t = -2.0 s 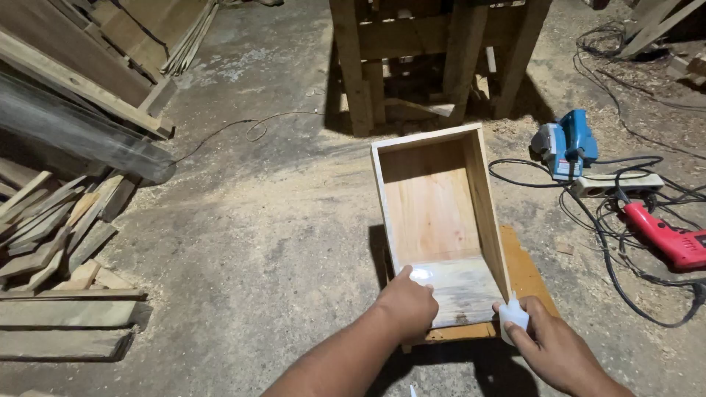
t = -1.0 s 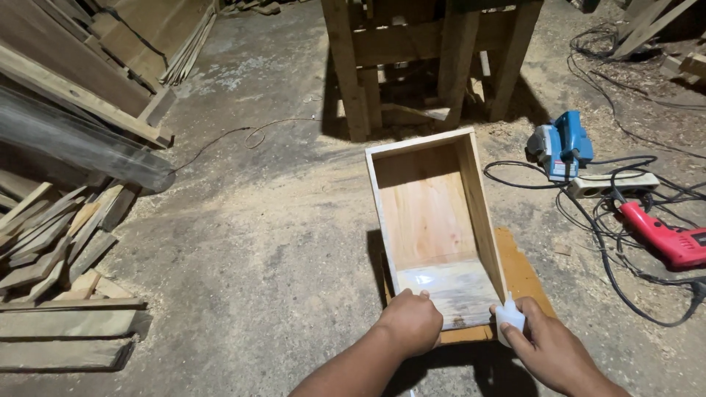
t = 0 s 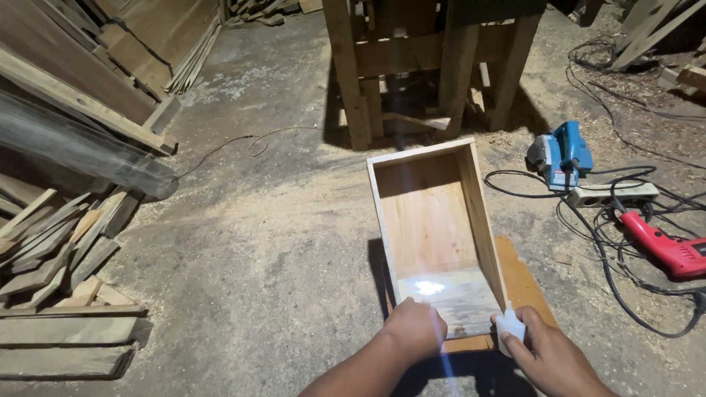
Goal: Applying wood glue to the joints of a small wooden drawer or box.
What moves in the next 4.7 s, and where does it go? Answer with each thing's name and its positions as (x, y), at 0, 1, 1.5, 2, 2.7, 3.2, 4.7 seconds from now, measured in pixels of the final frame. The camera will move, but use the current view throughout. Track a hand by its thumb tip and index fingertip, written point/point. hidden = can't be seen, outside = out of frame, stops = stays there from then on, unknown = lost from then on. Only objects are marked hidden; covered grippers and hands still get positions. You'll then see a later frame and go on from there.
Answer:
small white glue bottle: (510, 328) (508, 325) (509, 327) (507, 326) (505, 324) (503, 324) (442, 363)
left hand: (429, 336)/(422, 337) (434, 330)/(426, 333) (415, 325)/(415, 323) (418, 336)/(416, 331) (430, 331)/(424, 318) (426, 339)/(432, 310) (408, 345)/(410, 343)
right hand: (508, 338)/(517, 325) (509, 338)/(516, 320) (509, 339)/(517, 323) (507, 337)/(516, 319) (503, 335)/(514, 318) (503, 336)/(514, 318) (444, 373)/(438, 363)

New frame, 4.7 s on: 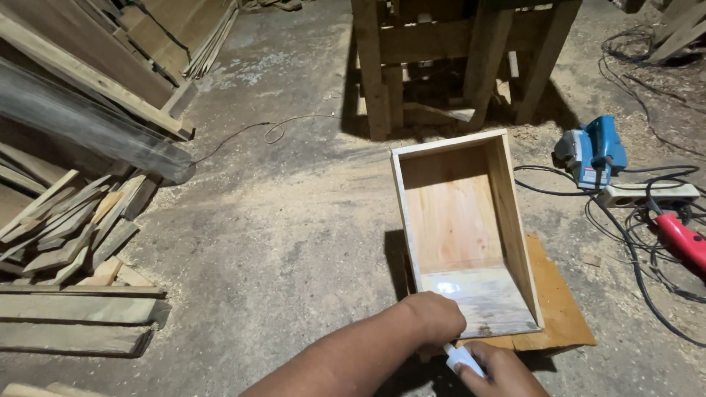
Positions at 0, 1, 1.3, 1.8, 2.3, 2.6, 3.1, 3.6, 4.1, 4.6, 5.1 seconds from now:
small white glue bottle: (463, 361) (460, 356) (462, 356) (457, 355) (459, 356) (457, 359) (468, 367) (485, 371) (497, 368) (511, 363) (488, 359)
left hand: (430, 341)/(432, 339) (428, 338)/(429, 342) (433, 339)/(431, 340) (436, 336)/(433, 338) (437, 336)/(434, 337) (435, 336)/(433, 337) (434, 341)/(431, 340) (428, 350)/(426, 347) (442, 323)/(434, 322) (433, 338)/(434, 336) (452, 337)/(460, 325)
right hand: (466, 370)/(458, 360) (459, 364)/(457, 355) (461, 364)/(461, 353) (456, 360)/(456, 355) (458, 363)/(455, 352) (455, 365)/(456, 358) (470, 375)/(462, 364) (486, 377)/(478, 371) (498, 374)/(489, 366) (511, 372)/(504, 354) (498, 374)/(484, 329)

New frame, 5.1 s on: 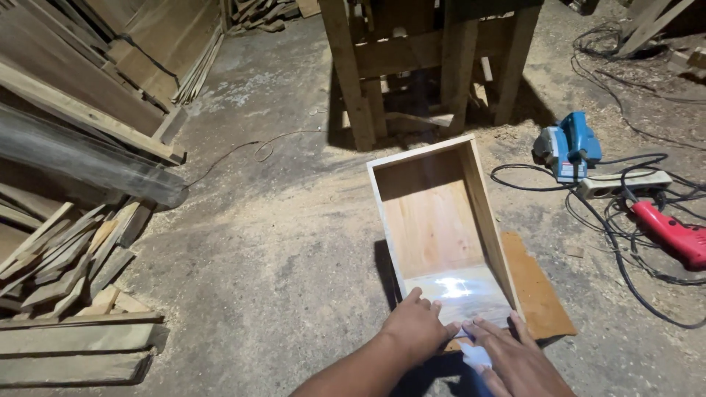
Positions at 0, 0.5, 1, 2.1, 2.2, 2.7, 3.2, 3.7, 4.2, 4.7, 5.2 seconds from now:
small wooden drawer box: (440, 237) (440, 239) (438, 239) (438, 239) (439, 239) (436, 239) (436, 240) (433, 239) (435, 239) (436, 238) (450, 249)
small white glue bottle: (477, 357) (480, 343) (482, 337) (497, 334) (499, 335) (498, 337) (502, 338) (566, 381) (555, 278) (497, 239) (521, 265)
left hand: (440, 339)/(448, 327) (448, 373)/(442, 342) (456, 346)/(445, 346) (463, 318)/(453, 307) (458, 313)/(449, 304) (478, 312)/(448, 278) (473, 303)/(447, 274) (474, 304)/(449, 273) (476, 301)/(452, 274) (475, 300)/(452, 271) (471, 320)/(454, 284)
right hand: (488, 372)/(471, 328) (485, 351)/(477, 329) (489, 344)/(479, 323) (505, 341)/(499, 321) (505, 343)/(496, 320) (503, 348)/(501, 322) (507, 349)/(500, 327) (565, 387)/(573, 369) (526, 283)/(541, 276) (489, 252)/(496, 235) (501, 278)/(516, 265)

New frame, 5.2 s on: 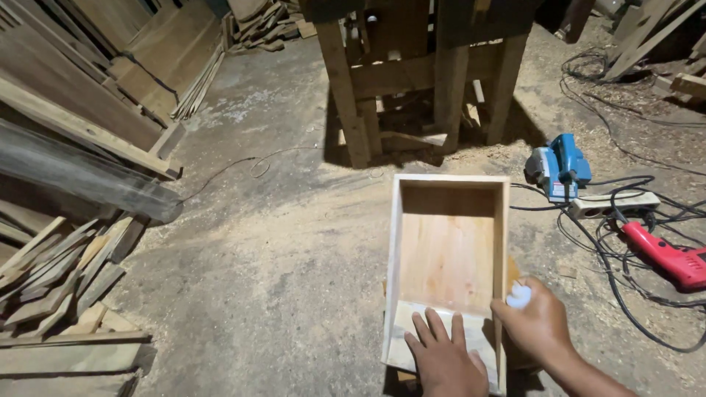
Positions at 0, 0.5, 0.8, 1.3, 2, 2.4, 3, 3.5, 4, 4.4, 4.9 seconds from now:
small white glue bottle: (518, 296) (524, 312) (528, 316) (526, 316) (524, 317) (522, 320) outside outside outside outside hidden
left hand: (470, 354)/(452, 315) (476, 359)/(451, 320) (476, 357)/(451, 321) (478, 352)/(449, 323) (455, 341)/(444, 328) (447, 340)/(438, 328) (449, 350)/(439, 320) (459, 355)/(441, 317) stops
right hand: (499, 309)/(514, 295) (500, 318)/(518, 317) (500, 322)/(520, 321) (498, 323)/(517, 322) (497, 321)/(517, 321) (497, 324)/(515, 324) outside/(610, 395) outside outside/(580, 388) outside outside/(469, 361)

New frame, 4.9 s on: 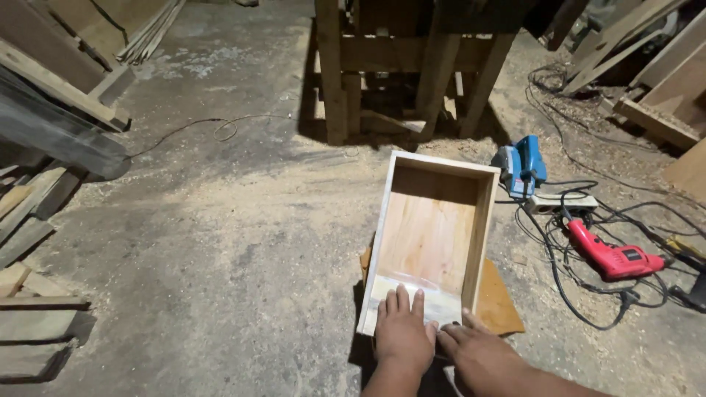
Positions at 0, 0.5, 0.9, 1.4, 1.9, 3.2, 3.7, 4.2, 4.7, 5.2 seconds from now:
left hand: (433, 322)/(415, 289) (413, 329)/(409, 294) (421, 317)/(400, 298) (407, 313)/(390, 304) (410, 307)/(407, 300) (411, 320)/(403, 297) (418, 326)/(404, 297) (411, 314)/(394, 286) (411, 317)/(398, 281) (408, 309)/(392, 292)
right hand: (458, 369)/(439, 330) (439, 334)/(444, 312) (438, 331)/(440, 294) (435, 325)/(437, 305) (434, 325)/(426, 297) (430, 312)/(430, 297) (424, 309)/(426, 291) (427, 309)/(428, 294) (428, 324)/(421, 304) (427, 321)/(430, 304)

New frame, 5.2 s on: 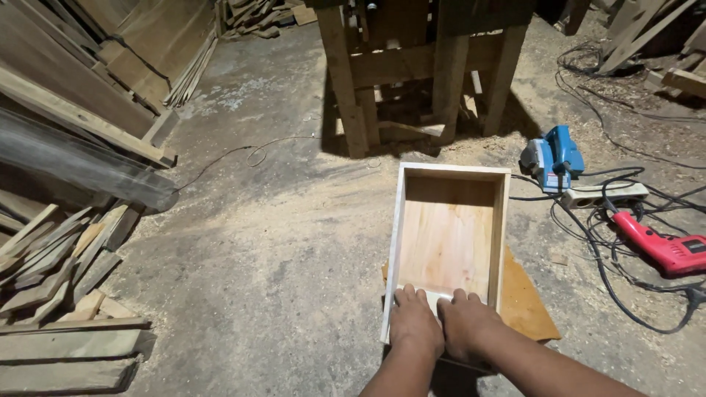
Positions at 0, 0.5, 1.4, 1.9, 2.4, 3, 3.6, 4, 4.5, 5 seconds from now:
small wooden drawer box: (447, 259) (446, 259) (450, 260) (446, 261) (446, 261) (446, 260) (470, 281) (473, 281) (477, 287) (472, 287)
clear plastic sheet: (439, 320) (439, 320) (441, 319) (438, 320) (438, 321) (439, 320) (407, 314) (408, 313) (402, 310) (397, 311)
left hand: (427, 319)/(411, 303) (430, 316)/(408, 307) (437, 321)/(438, 310) (441, 341)/(440, 306) (450, 337)/(443, 300) (456, 327)/(444, 296) (425, 328)/(422, 300) (432, 331)/(417, 289) (431, 337)/(413, 285) (429, 330)/(412, 298)
right hand: (446, 331)/(449, 314) (450, 332)/(459, 319) (455, 330)/(461, 324) (456, 325)/(464, 329) (477, 346)/(481, 334) (498, 259)/(496, 261) (493, 314)/(487, 322) (493, 319)/(484, 338) (486, 327)/(472, 350) (486, 328)/(489, 356)

